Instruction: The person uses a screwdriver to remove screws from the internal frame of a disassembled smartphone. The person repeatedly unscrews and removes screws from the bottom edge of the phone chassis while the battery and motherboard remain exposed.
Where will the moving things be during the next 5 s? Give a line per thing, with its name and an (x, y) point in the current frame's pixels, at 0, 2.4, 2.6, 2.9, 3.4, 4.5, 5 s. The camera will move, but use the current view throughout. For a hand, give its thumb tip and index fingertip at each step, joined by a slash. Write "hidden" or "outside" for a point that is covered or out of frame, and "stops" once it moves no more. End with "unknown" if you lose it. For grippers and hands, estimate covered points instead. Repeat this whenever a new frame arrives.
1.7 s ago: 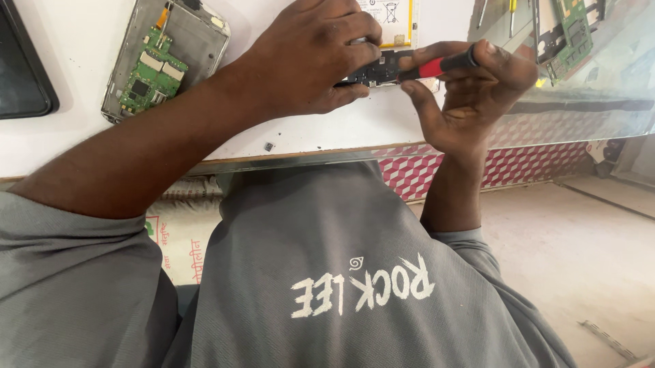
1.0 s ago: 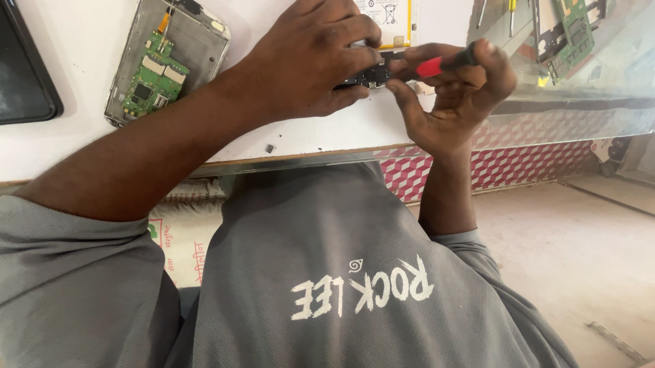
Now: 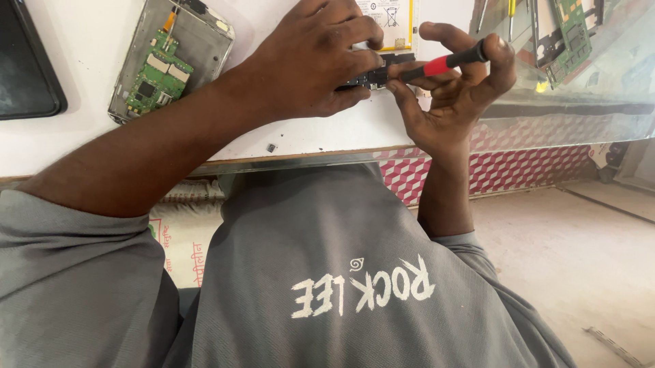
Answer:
red and black precision screwdriver: (436, 66) (508, 59) (513, 57) (473, 64) (460, 63) (487, 62) (481, 58)
right hand: (391, 75)/(494, 39) (448, 69)/(577, 69) (453, 60)/(579, 66) (429, 67)/(545, 60) (415, 74)/(533, 52) (434, 75)/(551, 56) (431, 71)/(546, 52)

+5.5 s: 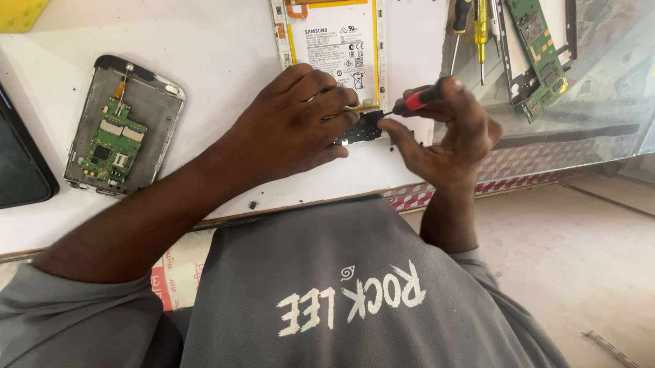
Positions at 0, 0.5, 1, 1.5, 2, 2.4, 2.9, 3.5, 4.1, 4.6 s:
red and black precision screwdriver: (414, 101) (413, 106) (412, 107) (405, 110) (414, 110) (423, 108) (425, 99) (430, 99) (448, 96) (463, 90)
left hand: (340, 155)/(348, 121) (343, 154)/(350, 118) (345, 153)/(350, 119) (343, 152)/(351, 116) (344, 150)/(350, 115) (344, 149)/(350, 113) (344, 147)/(351, 111) (344, 145)/(353, 109) (346, 149)/(353, 108) (355, 121)/(344, 114)
right hand: (389, 115)/(451, 85) (401, 116)/(443, 87) (404, 111)/(437, 87) (401, 129)/(429, 111) (408, 114)/(440, 97) (413, 113)/(462, 94) (412, 111)/(474, 87) (406, 109)/(471, 89) (413, 103)/(501, 88) (416, 97)/(529, 77)

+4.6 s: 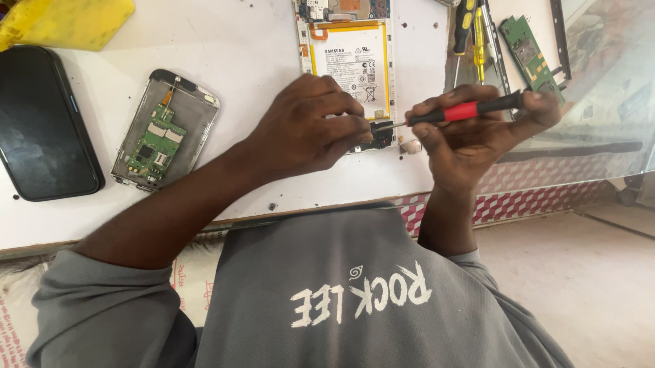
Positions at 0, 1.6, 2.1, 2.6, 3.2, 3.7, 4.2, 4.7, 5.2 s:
red and black precision screwdriver: (461, 111) (426, 125) (423, 130) (424, 130) (421, 136) (413, 146) (409, 154) (400, 142) (405, 140)
right hand: (419, 119)/(517, 99) (396, 134)/(469, 113) (396, 135)/(465, 119) (396, 136)/(465, 120) (393, 140)/(461, 128) (385, 146)/(449, 135) (386, 150)/(442, 143) (398, 150)/(437, 136) (403, 142)/(442, 134)

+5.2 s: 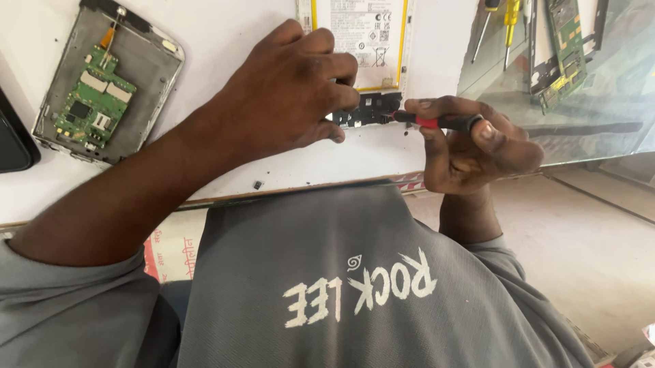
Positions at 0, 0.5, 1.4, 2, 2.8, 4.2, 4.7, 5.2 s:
red and black precision screwdriver: (427, 122) (431, 118) (444, 112) (397, 107) hidden hidden hidden hidden
left hand: (337, 144)/(344, 109) (335, 144)/(341, 110) (337, 138)/(338, 104) (341, 138)/(356, 105) (344, 140)/(353, 113) (343, 135)/(356, 109) stops
right hand: (420, 120)/(480, 123) (404, 117)/(488, 109) (433, 122)/(452, 104) (424, 115)/(430, 105) (415, 121)/(412, 101) (416, 117)/(386, 110) (417, 123)/(387, 113) (418, 116)/(406, 99)

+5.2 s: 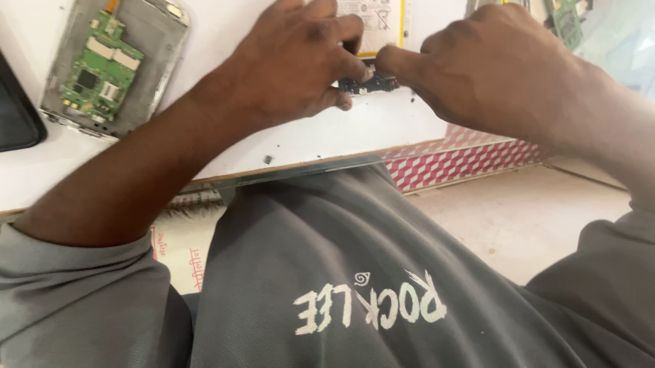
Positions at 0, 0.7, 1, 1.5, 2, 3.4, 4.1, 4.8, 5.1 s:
right hand: (423, 77)/(409, 61) (422, 77)/(409, 67) (407, 89)/(389, 65) (409, 82)/(394, 63) (414, 84)/(390, 64) (430, 78)/(407, 66) (416, 79)/(392, 68) (404, 114)/(405, 96) (406, 112)/(408, 97)

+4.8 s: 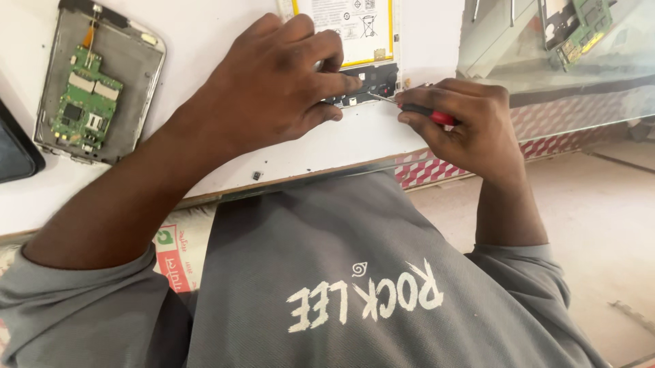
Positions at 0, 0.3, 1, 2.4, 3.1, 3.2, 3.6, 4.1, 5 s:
red and black precision screwdriver: (440, 118) (444, 117) (414, 125) (412, 130) (420, 133) (422, 133) (467, 122) (464, 94) (457, 68)
right hand: (404, 118)/(405, 99) (406, 117)/(408, 100) (394, 115)/(397, 108) (397, 120)/(399, 114) (397, 117)/(400, 111) (403, 114)/(406, 106) (497, 126)/(472, 81) (429, 101)/(460, 70) (422, 79)/(524, 49)

